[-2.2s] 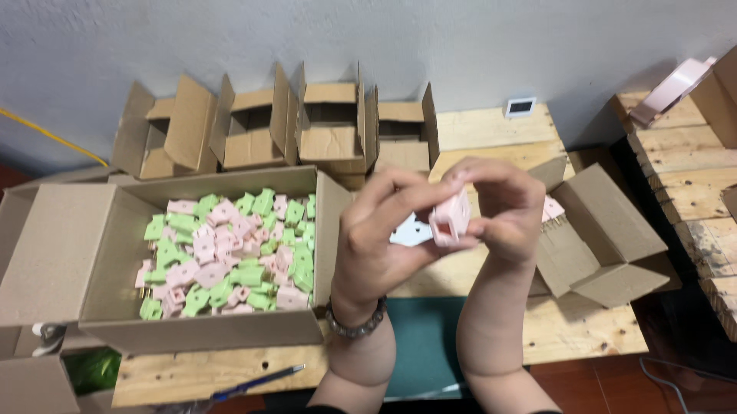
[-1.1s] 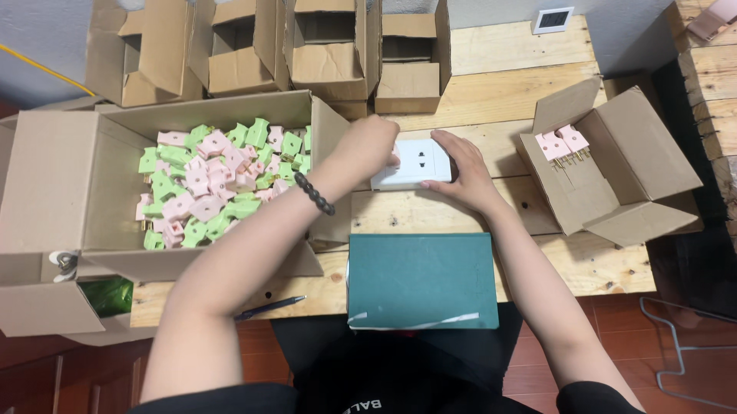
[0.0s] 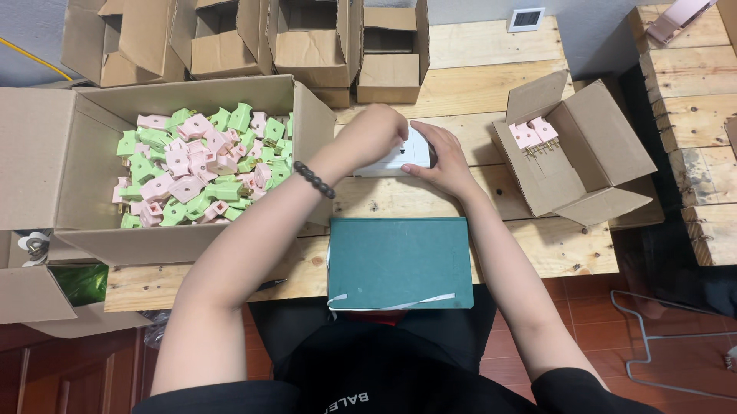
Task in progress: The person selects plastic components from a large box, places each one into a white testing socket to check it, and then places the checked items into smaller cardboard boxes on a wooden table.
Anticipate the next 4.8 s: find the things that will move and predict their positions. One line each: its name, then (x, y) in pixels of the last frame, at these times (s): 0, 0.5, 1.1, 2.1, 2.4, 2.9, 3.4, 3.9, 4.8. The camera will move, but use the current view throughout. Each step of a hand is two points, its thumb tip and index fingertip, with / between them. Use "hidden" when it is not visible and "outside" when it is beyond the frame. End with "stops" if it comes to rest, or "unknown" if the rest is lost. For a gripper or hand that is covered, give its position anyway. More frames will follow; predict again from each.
pink plastic plug: hidden hidden (424, 135) (548, 128) (543, 130) (545, 138) stops
pink plastic plug: hidden hidden hidden hidden hidden hidden hidden (343, 124) (451, 119)
left hand: (399, 138)/(405, 139) (410, 146)/(418, 140) (431, 156)/(423, 124) (418, 276)/(424, 260) (418, 276)/(422, 265) (402, 270)/(409, 257) (231, 169)/(228, 153) (333, 139)/(336, 101) (421, 128)/(429, 73)
right hand: (400, 169)/(410, 123) (400, 171)/(414, 129) (405, 175)/(417, 128) (554, 138)/(554, 132) (546, 138)/(543, 137) (433, 205)/(446, 211) (401, 234)/(416, 243) (403, 212)/(411, 201) (452, 154)/(479, 93)

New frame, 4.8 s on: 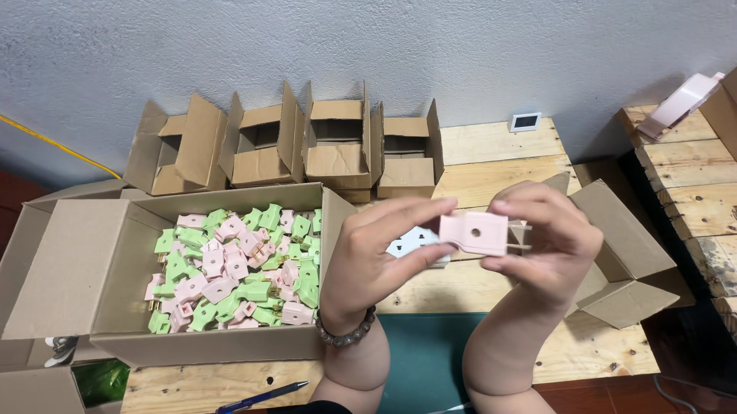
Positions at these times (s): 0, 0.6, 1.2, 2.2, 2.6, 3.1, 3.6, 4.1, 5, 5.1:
pink plastic plug: (474, 232) (467, 233) (462, 234) (464, 232) (460, 227) (469, 221) (459, 232) (467, 224) (457, 215) (452, 215)
left hand: (450, 244)/(454, 200) (444, 237)/(451, 204) (458, 256)/(462, 210) (469, 267)/(444, 210) (459, 242)/(453, 200) (466, 254)/(448, 188) (466, 238)/(464, 208) (469, 254)/(439, 212) (437, 221)/(444, 203) (433, 216)/(443, 195)
right hand: (476, 258)/(496, 206) (464, 258)/(483, 213) (474, 253)/(483, 201) (486, 260)/(484, 214) (472, 259)/(487, 215) (484, 241)/(493, 200) (467, 225)/(447, 184) (498, 241)/(484, 216) (474, 243)/(491, 224) (461, 243)/(482, 227)

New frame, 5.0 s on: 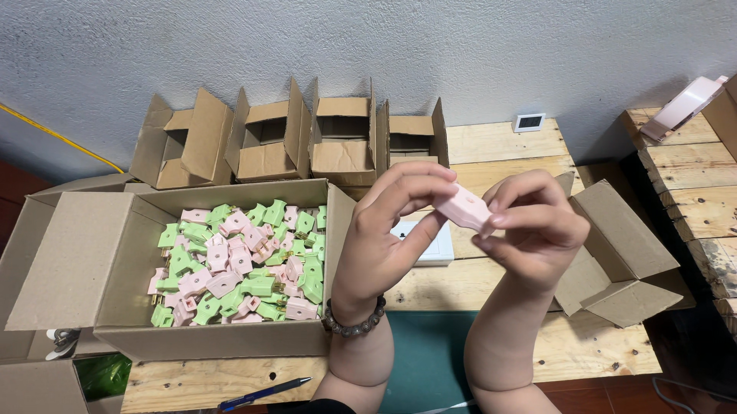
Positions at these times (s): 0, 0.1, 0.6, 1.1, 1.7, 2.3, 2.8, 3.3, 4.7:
pink plastic plug: (465, 208) (460, 208) (485, 210) (481, 201) (467, 213) (475, 209) (479, 212) (468, 218) (471, 235)
left hand: (445, 213)/(454, 195) (442, 209)/(453, 188) (463, 224)/(462, 183) (458, 215)/(458, 174) (473, 231)/(455, 185) (464, 226)/(471, 186) (461, 238)/(450, 188) (450, 211)/(454, 177) (466, 261)/(460, 212)
right hand: (480, 236)/(498, 218) (467, 237)/(488, 220) (505, 238)/(524, 201) (495, 231)/(518, 196) (486, 209)/(478, 178) (463, 234)/(483, 179) (506, 243)/(490, 184) (456, 253)/(494, 209) (488, 260)/(504, 202)

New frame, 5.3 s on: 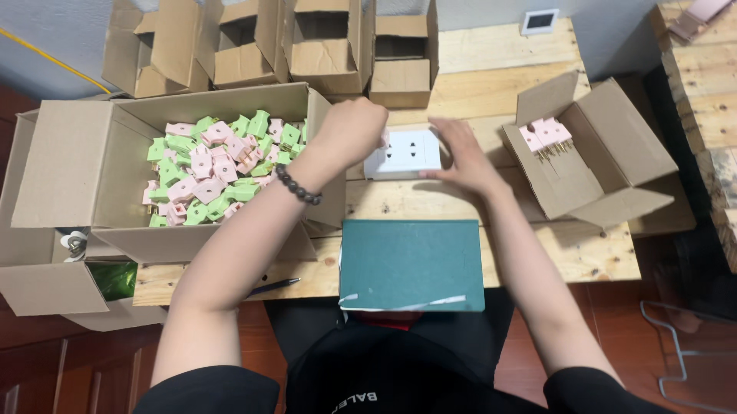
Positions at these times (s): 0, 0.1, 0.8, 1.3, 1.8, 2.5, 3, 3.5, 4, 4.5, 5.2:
pink plastic plug: (383, 139) (386, 140) (398, 139) (407, 138) (412, 141) (418, 145) (426, 189) (593, 116) (570, 123) (564, 123) (550, 131)
left hand: (379, 145)/(375, 137) (379, 146)/(376, 137) (389, 138)/(390, 145) (403, 142)/(409, 130) (420, 131)/(429, 140) (416, 162)/(412, 134) (430, 207)/(425, 159) (431, 263)/(434, 231) (432, 276)/(438, 259) (430, 274)/(435, 260) (273, 164)/(277, 142)
right hand: (419, 176)/(428, 121) (419, 177)/(428, 122) (414, 177)/(422, 127) (414, 174)/(425, 125) (417, 174)/(429, 131) (416, 179)/(426, 130) (438, 184)/(436, 165) (590, 116)/(600, 103) (580, 125)/(578, 120) (578, 128)/(575, 123) (409, 322)/(390, 269)

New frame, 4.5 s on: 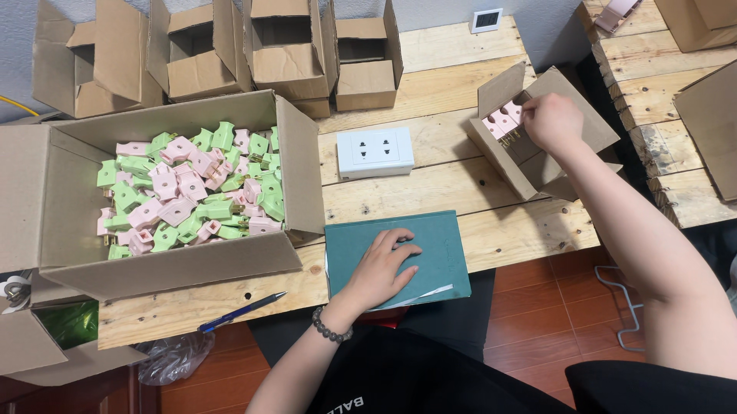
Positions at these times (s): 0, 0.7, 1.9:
left hand: (413, 268)/(416, 253) (243, 176)/(245, 153) (348, 177)/(333, 140)
right hand: (529, 115)/(525, 111) (400, 318)/(375, 268) (427, 300)/(413, 273)

